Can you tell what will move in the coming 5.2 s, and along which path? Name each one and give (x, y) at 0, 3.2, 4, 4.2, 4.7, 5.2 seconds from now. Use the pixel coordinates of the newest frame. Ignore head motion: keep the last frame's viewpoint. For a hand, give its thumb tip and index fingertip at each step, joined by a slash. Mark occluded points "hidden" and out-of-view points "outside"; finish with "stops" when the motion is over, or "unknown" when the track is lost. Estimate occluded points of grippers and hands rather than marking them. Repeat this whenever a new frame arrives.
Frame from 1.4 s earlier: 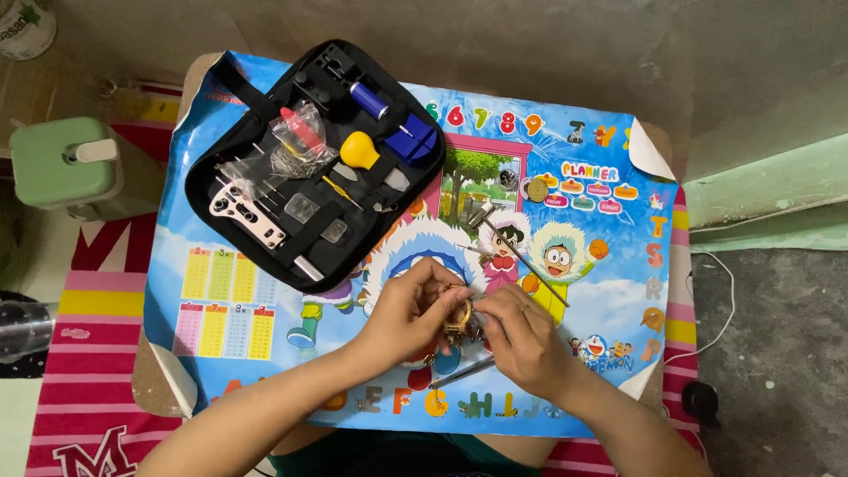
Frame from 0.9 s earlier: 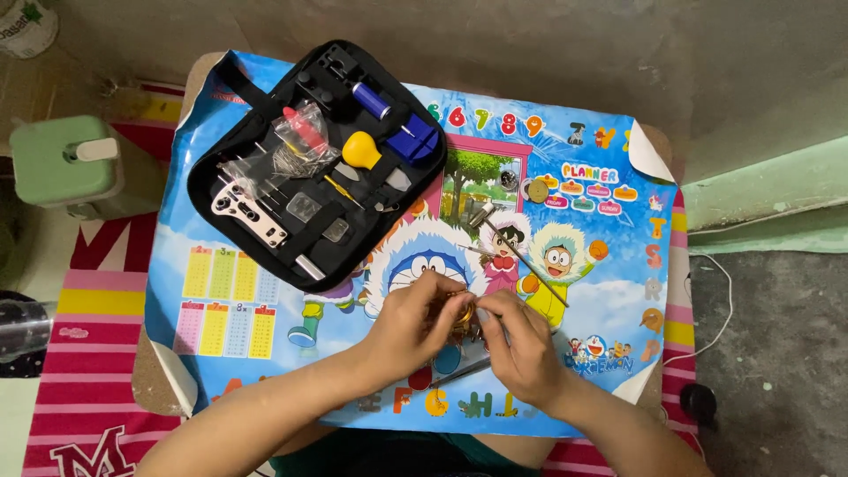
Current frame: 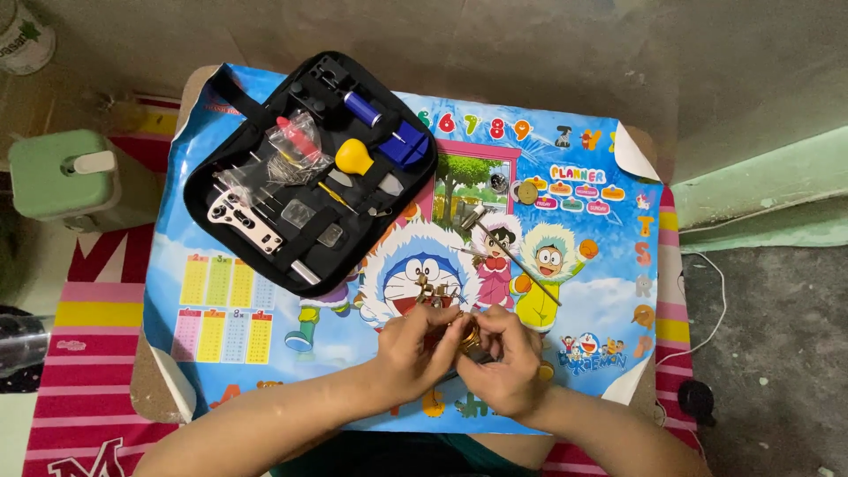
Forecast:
gold wristwatch with metal link band: (469, 334) (422, 276) (424, 280) (425, 281) (433, 260) (429, 261)
left hand: (462, 329)/(451, 316) (415, 260)/(397, 263) (408, 253)/(396, 254) (414, 256)/(403, 254) (431, 248)/(420, 254) (432, 254)/(421, 254)
right hand: (453, 336)/(475, 330) outside outside unknown

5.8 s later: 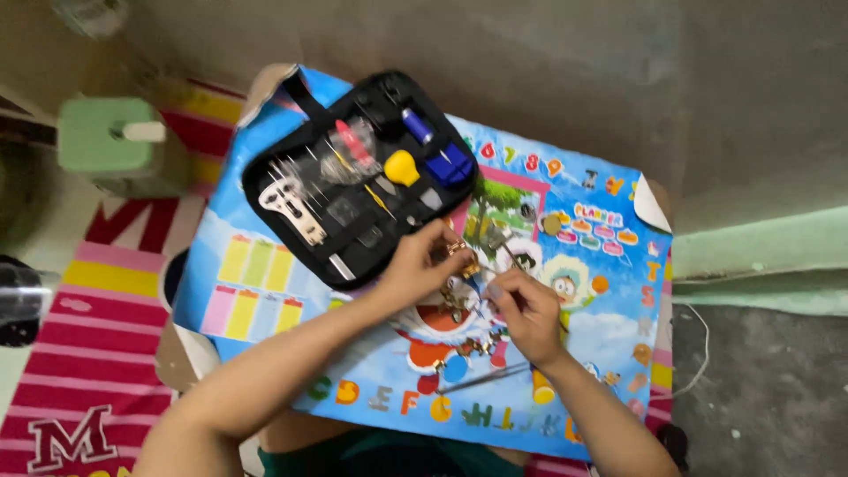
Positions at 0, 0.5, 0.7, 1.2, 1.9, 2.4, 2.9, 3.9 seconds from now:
left hand: (472, 255)/(463, 248) (476, 250)/(473, 241) (473, 254)/(474, 238) (467, 257)/(472, 242) (463, 259)/(472, 245) (457, 263)/(468, 249) (460, 259)/(477, 248) (495, 306)/(507, 300)
right hand: (490, 284)/(492, 308) (483, 288)/(487, 290) (475, 294)/(477, 300) (469, 311)/(474, 310) (461, 320)/(466, 316) (467, 323)/(468, 324) (491, 321)/(494, 319) (512, 316)/(519, 311)

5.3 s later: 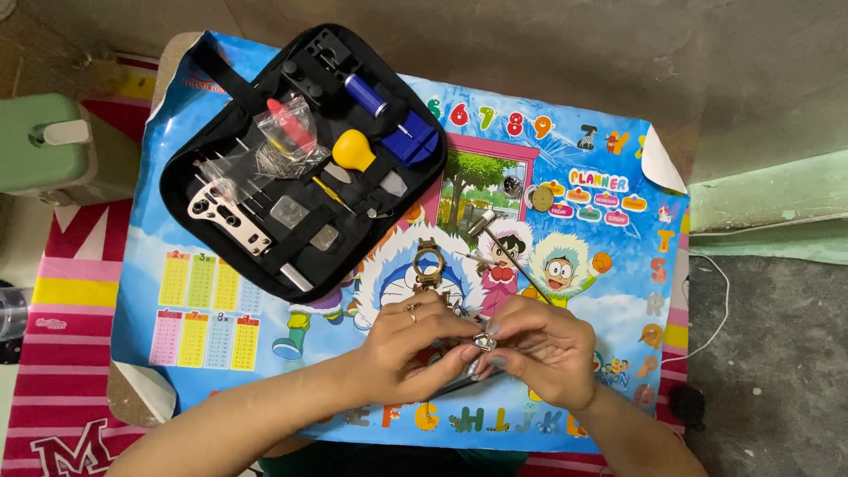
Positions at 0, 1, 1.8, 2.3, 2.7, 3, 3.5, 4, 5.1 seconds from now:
small round silver watch movement: (485, 342) (486, 346) (475, 310) stops
left hand: (475, 351)/(480, 331) (473, 355)/(479, 337) (471, 324)/(485, 305) (467, 316)/(479, 303) (464, 313)/(477, 303) (464, 308)/(479, 305) (462, 312)/(477, 307) stops
right hand: (493, 353)/(494, 333) (496, 354)/(494, 333) (489, 315)/(487, 305) (488, 309)/(486, 300) (486, 310)/(477, 297) (492, 309)/(477, 301) (482, 312)/(473, 303) (475, 314)/(468, 304) (485, 310)/(472, 297)

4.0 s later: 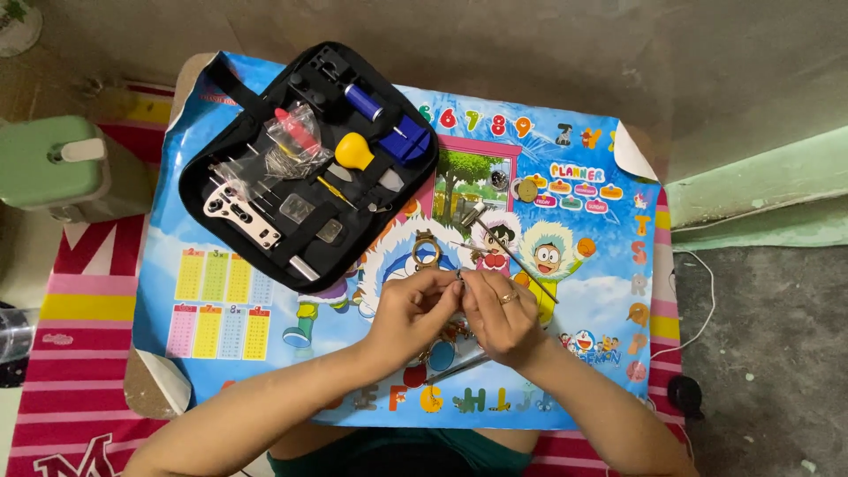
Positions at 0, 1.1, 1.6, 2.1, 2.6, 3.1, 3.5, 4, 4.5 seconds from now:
small round silver watch movement: (460, 277) (462, 278) (461, 280) (457, 280) (461, 272) (464, 273) (464, 268) (463, 259) (452, 248)
left hand: (459, 286)/(469, 285) (458, 289)/(468, 282) (459, 289)/(469, 284) (460, 285)/(466, 283) (461, 288)/(475, 271) (461, 274)/(480, 267) (465, 275)/(478, 266) (448, 265)/(462, 251) (443, 261)/(450, 251)
right hand: (467, 282)/(460, 274) (476, 280)/(463, 268) (467, 288)/(460, 274) (461, 281)/(455, 272) (476, 281)/(463, 267) (478, 283)/(470, 271) (476, 281)/(467, 270) (497, 248)/(450, 249) (480, 267)/(454, 244)

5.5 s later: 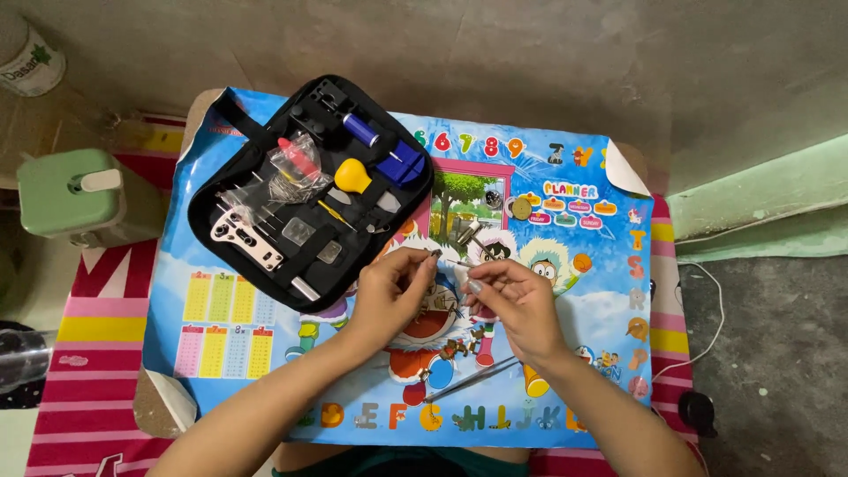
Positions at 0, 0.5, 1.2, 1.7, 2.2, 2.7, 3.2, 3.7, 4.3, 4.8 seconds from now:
gold wristwatch with metal link band: (437, 299) (437, 299) (437, 299) (437, 299) (437, 299) (437, 299) (437, 299) (437, 299) (437, 299) (417, 288)
small round silver watch movement: (436, 256) (432, 256) (436, 254) (437, 251) (441, 255) (452, 260) stops
left hand: (433, 262)/(438, 265) (426, 258)/(425, 259) (428, 259)/(424, 260) (432, 259)/(427, 259) (435, 261)/(432, 258) (434, 264)/(441, 252) (433, 263)/(438, 238) (410, 264)/(430, 254) (416, 279)/(431, 261) (418, 299)/(413, 267)
right hand: (474, 286)/(471, 275) (509, 243)/(518, 227) (499, 199)/(494, 187) (505, 200)/(496, 189) (489, 271)/(477, 267) (481, 287)/(466, 285) (467, 306)/(455, 304) (466, 305)/(450, 303) (460, 306)/(451, 303) (446, 314)/(438, 314)

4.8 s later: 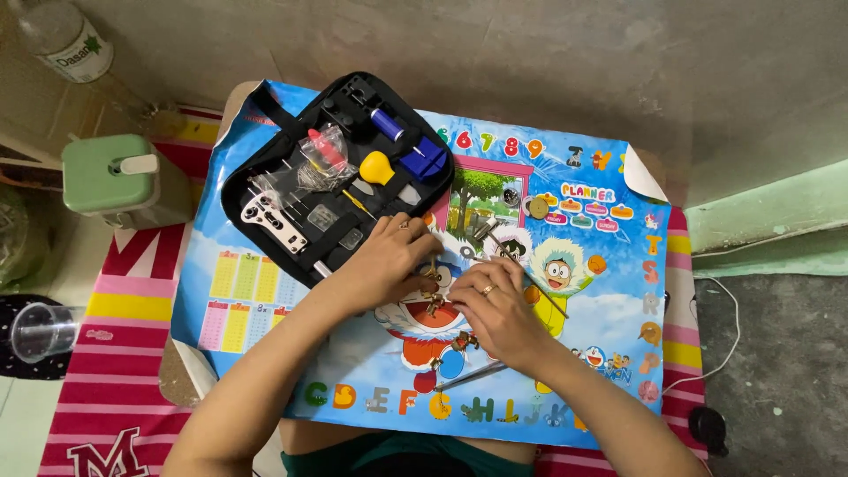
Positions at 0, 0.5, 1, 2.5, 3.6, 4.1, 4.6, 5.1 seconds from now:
gold wristwatch with metal link band: (431, 276) (433, 278) (446, 280) (454, 286) (452, 284) (440, 256) stops
left hand: (431, 287)/(428, 256) (450, 271)/(447, 266) (457, 286)/(458, 275) (461, 290)/(469, 282) (472, 296)/(476, 285) (456, 262)/(456, 252) stops
right hand: (458, 302)/(450, 301) (469, 299)/(454, 303) (477, 287)/(474, 285) (474, 285)/(476, 286) (514, 259)/(512, 262) (502, 270)/(495, 273) (506, 268)/(502, 270) (480, 288)/(473, 288)

